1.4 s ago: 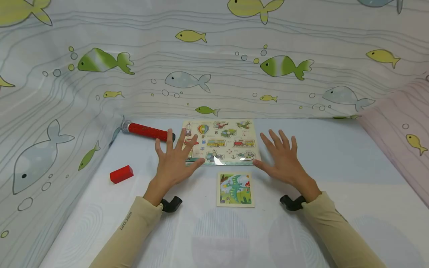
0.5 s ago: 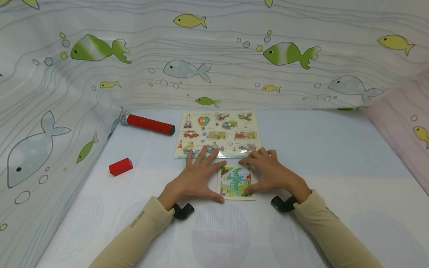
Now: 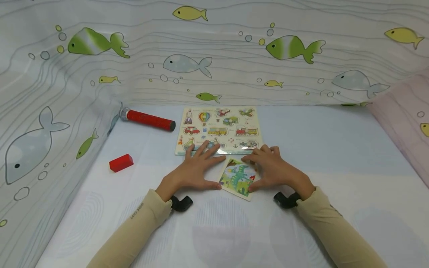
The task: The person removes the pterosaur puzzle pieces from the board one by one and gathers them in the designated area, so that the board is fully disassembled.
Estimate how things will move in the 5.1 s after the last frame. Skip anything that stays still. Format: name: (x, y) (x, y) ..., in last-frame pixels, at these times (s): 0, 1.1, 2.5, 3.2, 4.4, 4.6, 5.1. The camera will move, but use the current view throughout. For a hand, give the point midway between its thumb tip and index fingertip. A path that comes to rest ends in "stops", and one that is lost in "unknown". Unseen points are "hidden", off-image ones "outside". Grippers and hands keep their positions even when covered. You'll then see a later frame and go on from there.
green and brown corner puzzle piece: (233, 164) (235, 163) (236, 162) (236, 162) (237, 161) (235, 160) (251, 143)
right hand: (241, 177) (230, 169) (233, 170) (232, 169) (232, 163) (232, 161) (250, 143)

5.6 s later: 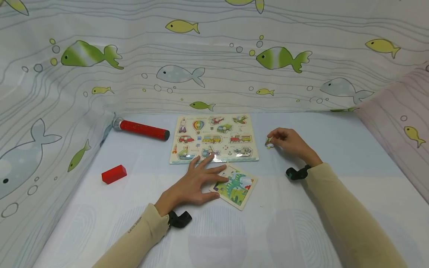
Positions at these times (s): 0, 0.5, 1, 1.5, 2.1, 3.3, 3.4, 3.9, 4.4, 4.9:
right hand: (267, 140) (265, 138) (263, 141) (263, 135) (246, 161) (233, 174) (233, 174) (229, 173) (226, 175) (227, 176)

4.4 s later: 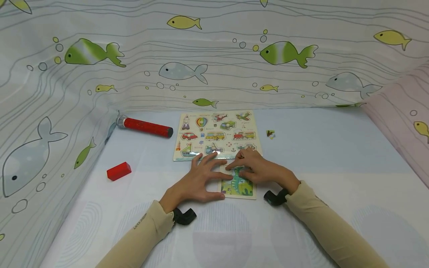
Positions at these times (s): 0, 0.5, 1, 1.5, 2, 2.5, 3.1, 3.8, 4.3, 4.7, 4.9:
teal and pale blue puzzle piece: (237, 171) (237, 171) (237, 170) (236, 171) (236, 171) (236, 170) (238, 166) (262, 148) (279, 138) (284, 135) (285, 134)
right hand: (229, 172) (230, 173) (230, 170) (233, 171) (233, 172) (231, 170) (233, 166) (258, 147) (275, 138) (281, 134) (282, 132)

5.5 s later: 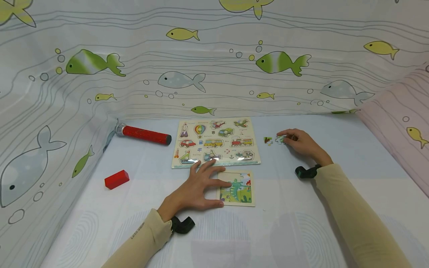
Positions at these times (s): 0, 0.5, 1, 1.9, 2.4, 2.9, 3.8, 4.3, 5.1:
right hand: (278, 137) (277, 141) (278, 140) (279, 138) (270, 146) (252, 161) (239, 184) (239, 184) (239, 178)

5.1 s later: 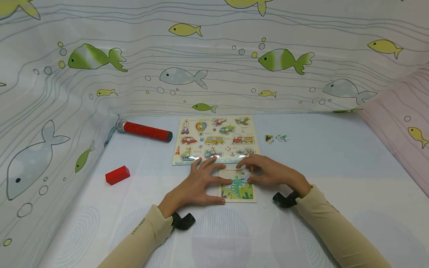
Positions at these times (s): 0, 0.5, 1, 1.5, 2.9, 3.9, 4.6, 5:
white and blue puzzle piece with red spot: (245, 174) (245, 172) (246, 170) (256, 161) (295, 142) stops
right hand: (239, 176) (239, 173) (241, 169) (252, 160) (292, 137) (291, 135) (289, 138) (296, 131)

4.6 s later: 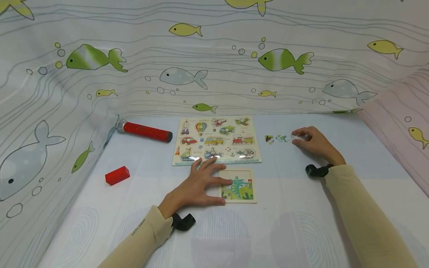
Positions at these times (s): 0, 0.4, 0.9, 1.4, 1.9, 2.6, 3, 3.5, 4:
left hand: (225, 194) (225, 194) (225, 194) (225, 193) (226, 193) (222, 191) (222, 188) (223, 183) (224, 182)
right hand: (290, 138) (296, 131) (280, 136) (249, 158) (232, 178) (225, 184) stops

